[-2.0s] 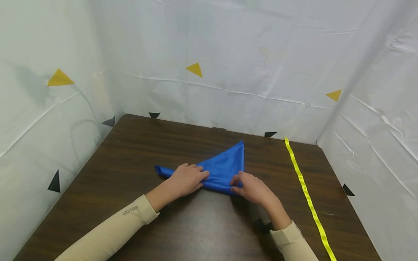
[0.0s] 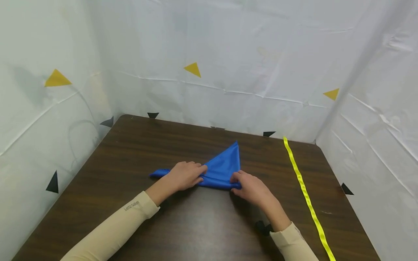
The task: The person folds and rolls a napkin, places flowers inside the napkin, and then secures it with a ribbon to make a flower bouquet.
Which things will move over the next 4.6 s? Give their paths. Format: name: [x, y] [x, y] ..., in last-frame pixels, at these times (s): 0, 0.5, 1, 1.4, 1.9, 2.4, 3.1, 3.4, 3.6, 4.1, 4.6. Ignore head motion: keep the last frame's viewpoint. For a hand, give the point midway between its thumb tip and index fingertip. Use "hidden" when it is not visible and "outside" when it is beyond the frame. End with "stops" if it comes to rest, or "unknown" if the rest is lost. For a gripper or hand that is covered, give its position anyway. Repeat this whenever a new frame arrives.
left hand: [206, 176] [208, 182] [209, 179] [213, 181] stops

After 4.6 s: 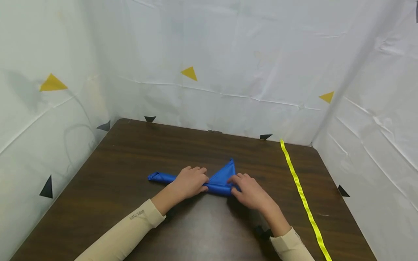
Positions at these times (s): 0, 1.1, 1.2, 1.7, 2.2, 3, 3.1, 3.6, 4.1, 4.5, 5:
blue satin napkin: [206, 184] [205, 182] [205, 182] [203, 180] [200, 180] [199, 177] [199, 176] [199, 174] [197, 171] [198, 169] [198, 168]
left hand: [210, 184] [210, 181] [210, 181] [209, 178] [210, 180] [211, 176] [211, 176] [210, 173] [214, 172] stops
right hand: [230, 184] [231, 187] [231, 187] [231, 186] [231, 186] [230, 184] [230, 183] [233, 178] stops

